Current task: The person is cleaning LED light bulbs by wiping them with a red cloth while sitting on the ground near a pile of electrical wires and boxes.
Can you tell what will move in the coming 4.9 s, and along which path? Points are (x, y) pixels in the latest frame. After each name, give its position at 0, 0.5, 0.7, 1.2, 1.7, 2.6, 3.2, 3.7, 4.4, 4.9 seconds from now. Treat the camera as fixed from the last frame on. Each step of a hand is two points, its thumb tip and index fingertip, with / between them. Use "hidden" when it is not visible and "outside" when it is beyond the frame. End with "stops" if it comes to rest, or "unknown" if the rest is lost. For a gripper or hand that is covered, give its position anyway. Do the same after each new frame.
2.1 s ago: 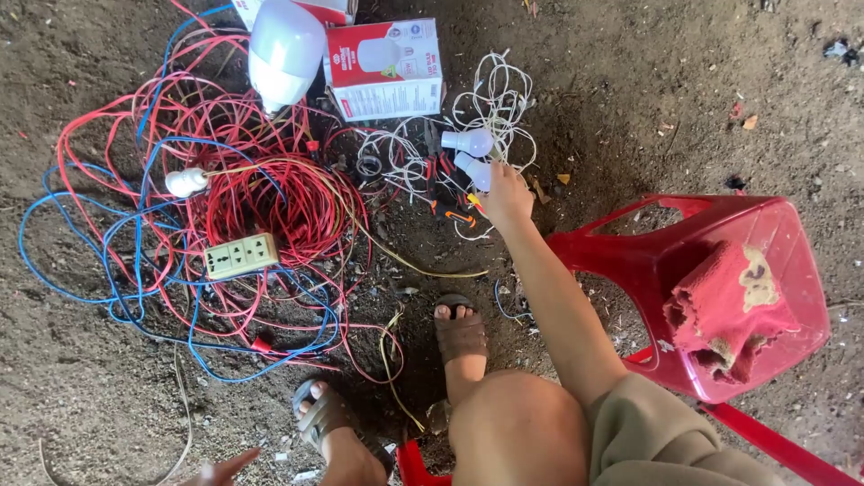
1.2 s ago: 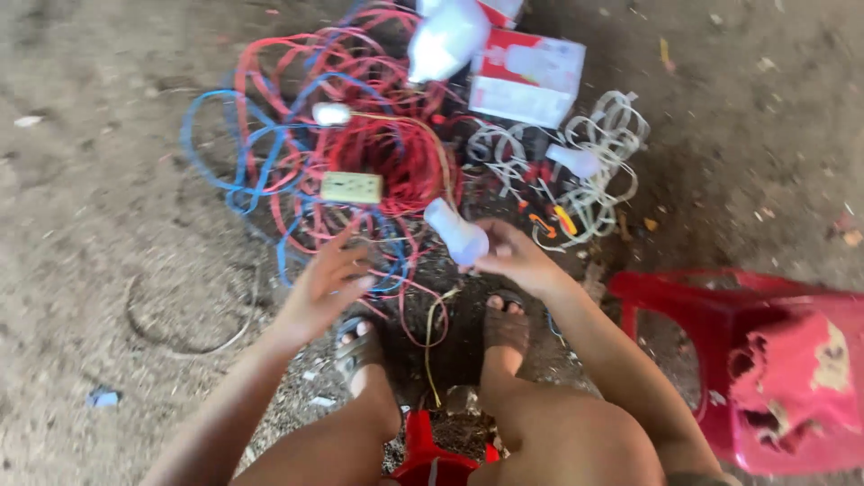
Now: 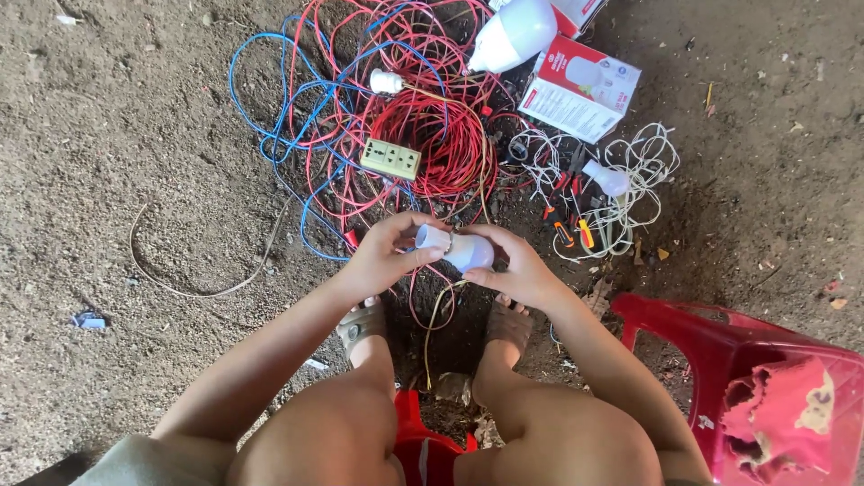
small LED bulb: (470, 252) (467, 249) (478, 241) (526, 230) (566, 242) (574, 242) (623, 216) (550, 249) (569, 202) (535, 243)
small white plastic socket cap: (431, 239) (429, 230) (414, 199) (452, 147) (523, 144) (464, 250) stops
red cloth with teddy bear print: (783, 416) (783, 416) (783, 416) (783, 416) (783, 416) (783, 416) (783, 416) (783, 416) outside (598, 295)
left hand: (441, 256)/(441, 225) (438, 249)/(434, 223) (413, 217)/(409, 200) (419, 214)/(411, 204) (455, 217)/(449, 209) (466, 203)/(464, 195) (585, 247)/(568, 185) (539, 293)/(527, 233) (596, 242)/(571, 235) (562, 263)/(551, 219)
right hand: (464, 276)/(463, 231) (463, 273)/(465, 227) (472, 264)/(479, 218) (518, 248)/(531, 217) (558, 255)/(572, 235) (566, 253)/(577, 230) (607, 257)/(658, 175) (671, 331)/(743, 257) outside (547, 269)/(562, 217)

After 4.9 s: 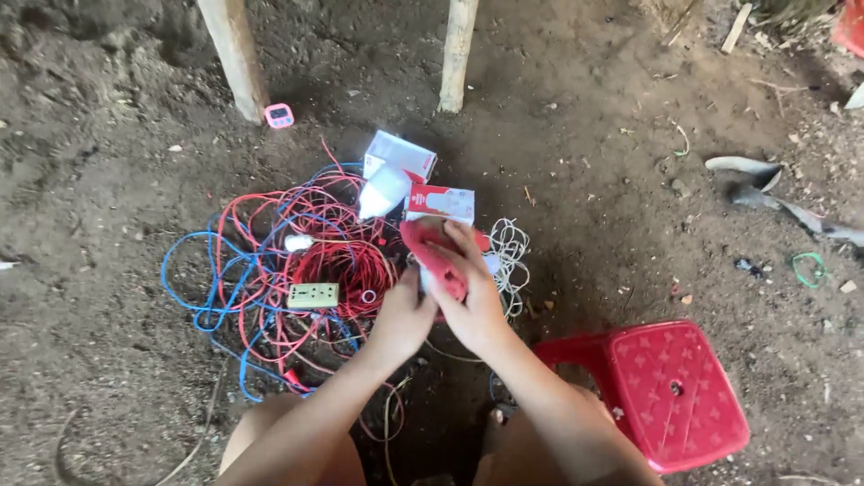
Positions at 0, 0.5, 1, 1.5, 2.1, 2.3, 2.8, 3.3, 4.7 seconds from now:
small LED bulb: (427, 279) (455, 269) (440, 303) (451, 275) (452, 289) (466, 278) (443, 283) (458, 287) (473, 295)
red cloth with teddy bear print: (437, 254) (456, 242) (444, 259) (453, 239) (450, 258) (458, 242) (451, 235) (455, 259) (458, 252)
left hand: (442, 280)/(433, 267) (463, 283)/(450, 282) (450, 310)/(438, 296) (463, 297)/(433, 263) (466, 300)/(446, 282) (469, 285)/(456, 273) (454, 278)/(463, 273) (478, 292)/(465, 287) (474, 310)/(462, 274)
right hand: (428, 275)/(424, 244) (485, 239)/(472, 240) (429, 276)/(432, 253) (453, 239)/(450, 252) (452, 267)/(455, 259) (462, 245)/(461, 254) (445, 272)/(450, 232) (456, 268)/(458, 251) (471, 249)/(477, 261)

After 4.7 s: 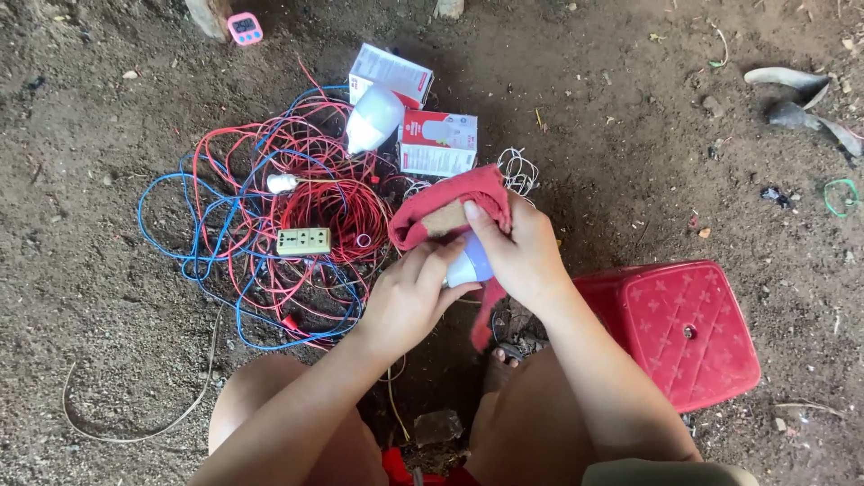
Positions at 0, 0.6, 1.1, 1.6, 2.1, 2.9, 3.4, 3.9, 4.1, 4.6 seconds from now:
small LED bulb: (471, 262) (442, 264) (451, 246) (449, 286) (484, 269) (454, 261) (429, 224) (432, 237) (433, 242) (436, 255)
red cloth with teddy bear print: (452, 216) (443, 226) (448, 199) (426, 248) (485, 200) (434, 223) (450, 188) (433, 212) (452, 219) (466, 229)
left hand: (472, 278)/(458, 237) (463, 269)/(440, 243) (463, 269)/(442, 220) (474, 290)/(463, 262) (481, 305)/(471, 240) (455, 261)/(461, 257) (443, 246)/(419, 208) (438, 264)/(431, 230) (449, 278)/(442, 243) (455, 280)/(439, 225)
right hand: (468, 208)/(476, 220) (435, 235)/(435, 210) (465, 203)/(470, 215) (443, 258)/(442, 234) (549, 199)/(526, 213) (466, 245)/(460, 223) (454, 253)/(448, 216) (457, 314)/(441, 238) (436, 281)/(448, 226) (460, 297)/(467, 186)

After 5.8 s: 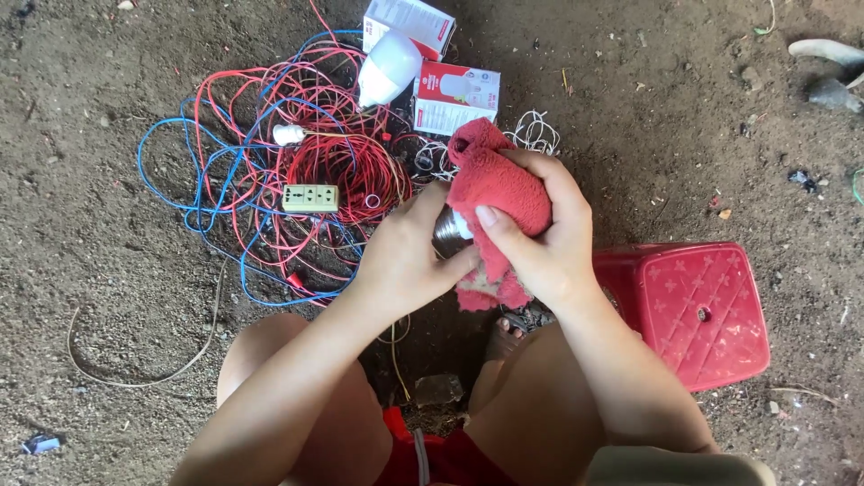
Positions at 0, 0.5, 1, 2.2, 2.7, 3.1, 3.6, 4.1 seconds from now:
small LED bulb: (458, 225) (466, 217) (490, 216) (499, 203) (489, 208) (504, 232) (510, 215) (433, 188)
red cloth with teddy bear print: (499, 203) (509, 201) (510, 216) (554, 203) (744, 219) (722, 330) (709, 354) (709, 354)
left hand: (482, 253)/(461, 198) (479, 232)/(483, 190) (471, 225)/(501, 194) (475, 219)/(482, 198) (480, 234)/(469, 200) (487, 253)/(487, 214) (505, 231)/(500, 198) (421, 209)/(410, 178)
right hand: (480, 213)/(503, 161) (497, 205)/(513, 157) (519, 180)/(517, 163) (537, 154)/(541, 141) (703, 221)/(740, 206) (751, 281)/(749, 314) (731, 216)/(768, 204) (434, 239)/(464, 149)

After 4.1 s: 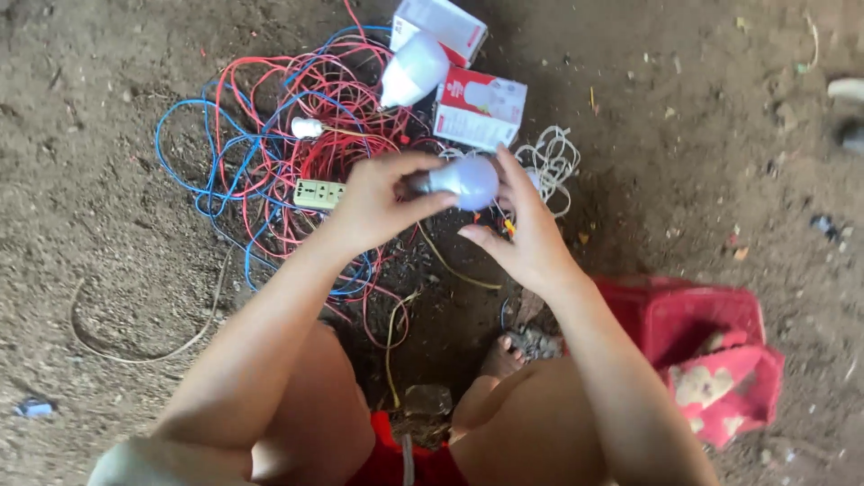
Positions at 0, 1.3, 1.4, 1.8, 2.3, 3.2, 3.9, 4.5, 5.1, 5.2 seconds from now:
small LED bulb: (464, 182) (481, 170) (490, 166) (544, 154) (506, 222) (514, 221) (518, 223) (509, 247) (502, 241) (501, 242)
small white plastic socket cap: hidden (403, 184) (421, 176) (424, 152) (424, 194) (436, 205) (442, 210) (445, 220) (435, 219) (434, 219)
left hand: (451, 201)/(443, 170) (401, 194)/(401, 191) (418, 186)/(420, 172) (411, 144)/(431, 125) (403, 173)/(430, 189) (436, 210)/(442, 183) (439, 223)/(448, 185) (446, 235)/(458, 197) (461, 253)/(451, 194) (462, 254)/(449, 192)
right hand: (459, 233)/(499, 146) (476, 190)/(492, 145) (483, 182)/(505, 140) (526, 171)/(563, 124) (496, 243)/(525, 182) (508, 246)/(531, 185) (518, 235)/(531, 187) (545, 204)/(510, 274) (539, 203)/(492, 224) (538, 203)/(493, 221)

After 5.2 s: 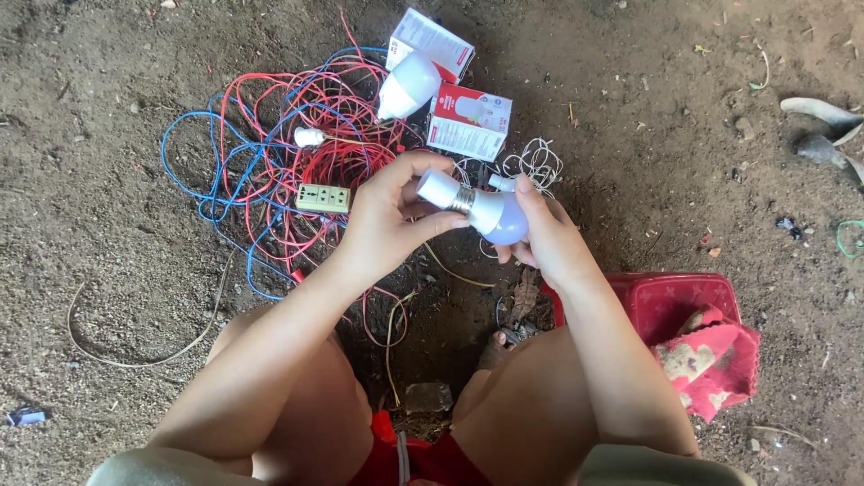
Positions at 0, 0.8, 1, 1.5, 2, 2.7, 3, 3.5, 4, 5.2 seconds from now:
small LED bulb: (495, 216) (483, 199) (479, 203) (472, 213) (476, 207) (479, 207) (476, 210) (476, 213) (469, 196) (469, 215)
small white plastic socket cap: (437, 189) (422, 172) (421, 166) (423, 166) (424, 164) (422, 171) (422, 171) (423, 171) (415, 166) (422, 173)
left hand: (463, 219)/(450, 165) (448, 197)/(430, 142) (422, 174)/(424, 133) (418, 167)/(427, 131) (420, 162)/(425, 128) (421, 166)/(431, 137) (422, 168)/(432, 142) (424, 167)/(432, 140) (420, 161)/(422, 140) (423, 168)/(428, 144)
right hand: (527, 176)/(487, 200) (475, 233)/(498, 166) (468, 239)/(486, 182) (469, 240)/(477, 228) (524, 183)/(456, 222) (483, 216)/(478, 199) (504, 198)/(470, 191) (523, 183)/(457, 234) (471, 222)/(480, 166) (514, 183)/(449, 230)

